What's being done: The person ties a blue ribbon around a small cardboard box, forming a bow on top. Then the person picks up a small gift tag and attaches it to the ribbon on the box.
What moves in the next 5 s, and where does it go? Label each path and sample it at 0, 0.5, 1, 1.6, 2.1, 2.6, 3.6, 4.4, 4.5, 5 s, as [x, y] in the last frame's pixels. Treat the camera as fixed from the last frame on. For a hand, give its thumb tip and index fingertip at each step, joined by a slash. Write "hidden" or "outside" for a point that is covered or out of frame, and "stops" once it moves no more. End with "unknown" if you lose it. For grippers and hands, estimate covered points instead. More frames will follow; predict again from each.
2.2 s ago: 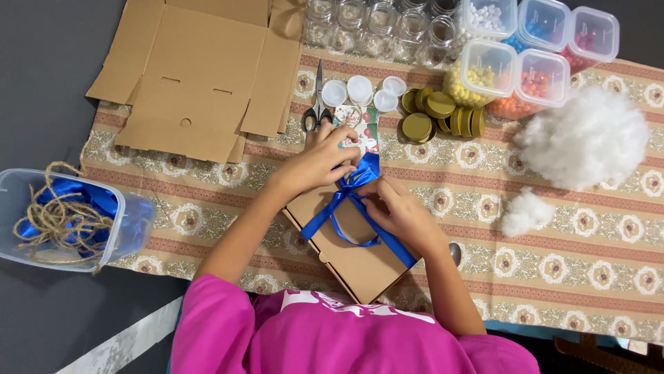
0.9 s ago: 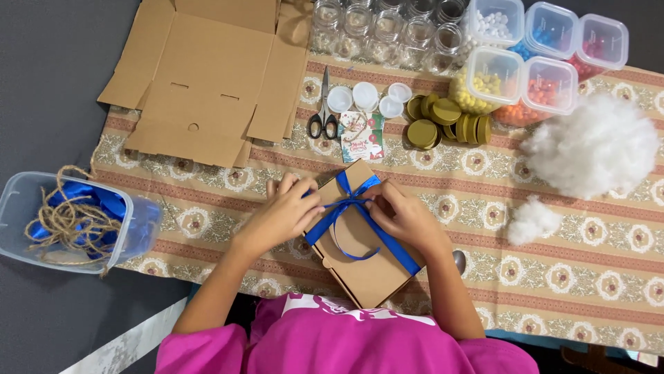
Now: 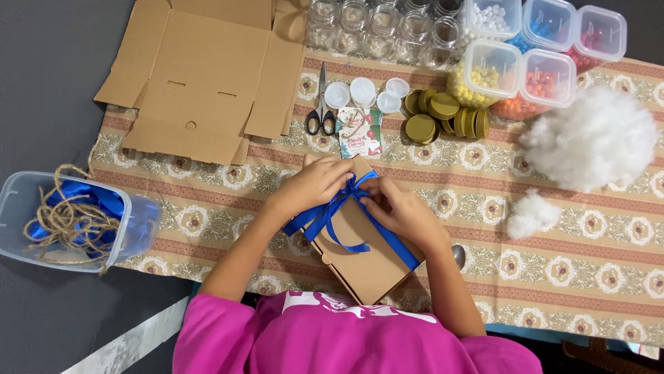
left hand: [345, 176]/[357, 166] [345, 173]/[348, 171] [340, 180]/[334, 174] [343, 195]/[339, 186] [339, 184]/[338, 180] [342, 184]/[343, 180] [341, 187]/[339, 184] [352, 179]/[354, 175] [352, 183]/[361, 177] [352, 180]/[351, 170]
right hand: [365, 205]/[365, 188] [366, 205]/[366, 190] [351, 180]/[355, 174] [355, 171]/[362, 171] [366, 176]/[360, 169] [358, 182]/[356, 174] [371, 173]/[371, 170] [369, 205]/[370, 197] [366, 204]/[368, 196] [371, 198]/[373, 188]

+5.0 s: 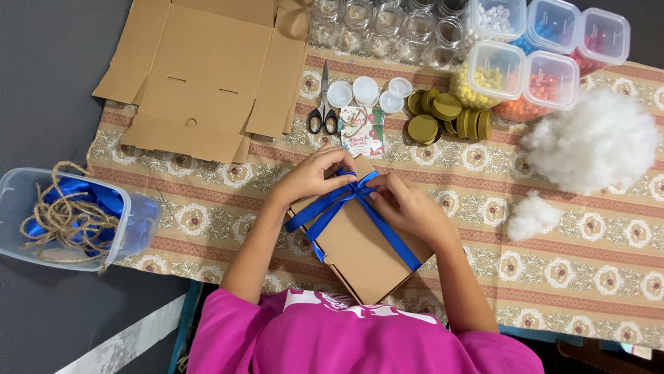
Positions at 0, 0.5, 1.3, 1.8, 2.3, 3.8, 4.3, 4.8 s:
left hand: [354, 181]/[354, 171] [349, 169]/[354, 160] [347, 171]/[351, 157] [369, 196]/[365, 187] [372, 202]/[364, 196] [353, 172]/[348, 167] [345, 166]/[338, 165] [343, 165]/[338, 165]
right hand: [373, 199]/[376, 189] [372, 203]/[372, 184] [368, 205]/[373, 182] [373, 204]/[378, 184] [377, 207]/[383, 187] [374, 205]/[373, 192] [374, 208]/[368, 198] [374, 214]/[374, 209]

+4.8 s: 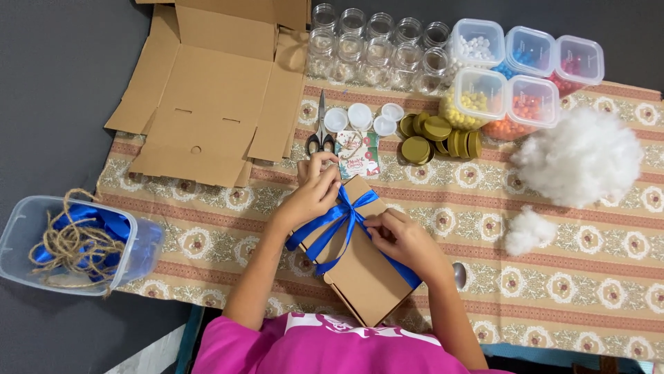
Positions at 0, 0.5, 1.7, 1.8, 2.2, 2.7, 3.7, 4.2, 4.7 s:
left hand: [338, 187]/[333, 187] [337, 232]/[341, 223] [342, 242]/[355, 233] [341, 258]/[347, 248] [321, 294]/[332, 287] [323, 211]/[325, 196] [312, 263]/[317, 247] [335, 212]/[338, 203] [326, 204]/[335, 200]
right hand: [369, 233]/[369, 228] [376, 227]/[375, 216] [372, 230]/[363, 210] [372, 227]/[360, 212] [378, 219]/[374, 216] [371, 223]/[367, 212] [360, 247]/[355, 245] [379, 237]/[374, 237] [373, 213]/[367, 206]

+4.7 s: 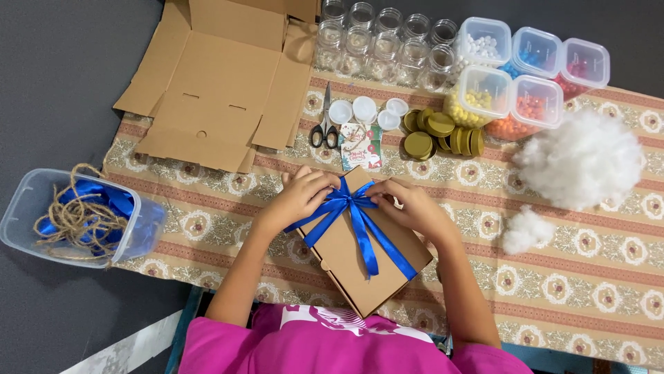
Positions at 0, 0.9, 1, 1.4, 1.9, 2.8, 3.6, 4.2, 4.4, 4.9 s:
left hand: [328, 190]/[337, 186] [316, 191]/[324, 187] [325, 192]/[332, 189] [347, 194]/[352, 179] [325, 192]/[331, 177] [324, 193]/[330, 176] [316, 195]/[322, 184] [325, 203]/[329, 193] [343, 195]/[343, 185] [362, 201]/[359, 194]
right hand: [375, 200]/[369, 193] [392, 198]/[378, 196] [389, 201]/[378, 196] [370, 202]/[368, 191] [368, 201]/[364, 194] [379, 203]/[377, 188] [401, 210]/[398, 199] [386, 217]/[383, 209] [395, 213]/[392, 206] [386, 217]/[383, 210]

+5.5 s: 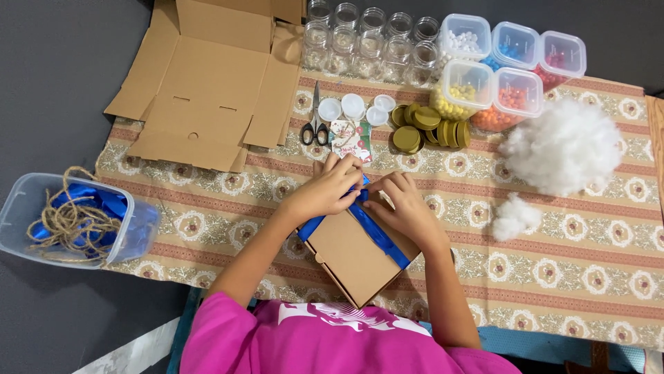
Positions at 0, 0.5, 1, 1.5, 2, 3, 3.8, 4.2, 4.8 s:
blue satin ribbon bow: [355, 193] [354, 193] [352, 191] [351, 191] [350, 190] [341, 193] stops
left hand: [357, 193]/[350, 191] [355, 192]/[348, 188] [354, 191]/[348, 187] [351, 189]/[345, 186] [352, 188]/[348, 183] [322, 193]/[323, 182] [333, 181]/[337, 176] [324, 181]/[327, 176] [300, 228]/[294, 213]
right hand: [368, 203]/[371, 193] [367, 201]/[369, 193] [367, 201]/[369, 194] [365, 201]/[368, 194] [365, 202]/[369, 193] [379, 205]/[380, 198] [378, 205]/[378, 198] [367, 202]/[361, 192] [366, 244]/[369, 225]

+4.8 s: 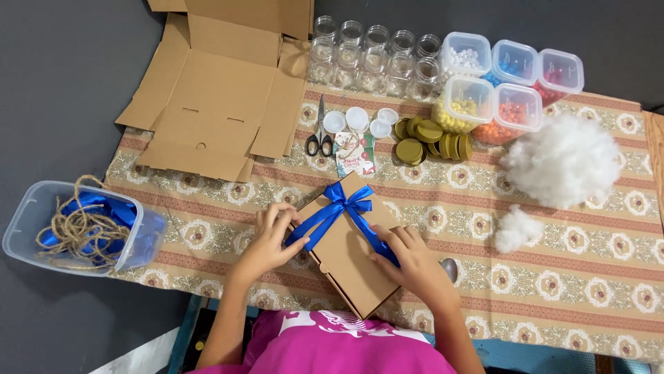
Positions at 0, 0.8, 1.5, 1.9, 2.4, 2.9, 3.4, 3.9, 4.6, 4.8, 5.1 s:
small closed cardboard box: [356, 247] [358, 248] [356, 250] [346, 247] stops
blue satin ribbon bow: [345, 204] [315, 218] stops
printed gift tag with twine: [355, 154] [355, 154] [355, 154] [355, 154] [351, 156] [356, 155] [370, 130] [381, 141] [411, 198] [397, 202] [389, 220]
left hand: [306, 240]/[300, 225] [295, 240]/[294, 211] [291, 249]/[283, 222] [291, 273]/[272, 246] [289, 292]/[266, 269] [223, 293]/[217, 278] [170, 283]/[151, 270] [336, 261]/[355, 238] [404, 219]/[426, 172] [383, 204]/[396, 146] [386, 216]/[402, 180]
right hand: [371, 256]/[374, 237] [417, 285]/[425, 251] [419, 266]/[423, 236] [415, 223]/[404, 202] [357, 160]/[352, 152] [357, 150]/[355, 142] [384, 138]/[379, 118] [397, 141]/[389, 122] [420, 216]/[417, 187] [422, 221]/[417, 192] [421, 228]/[416, 199]

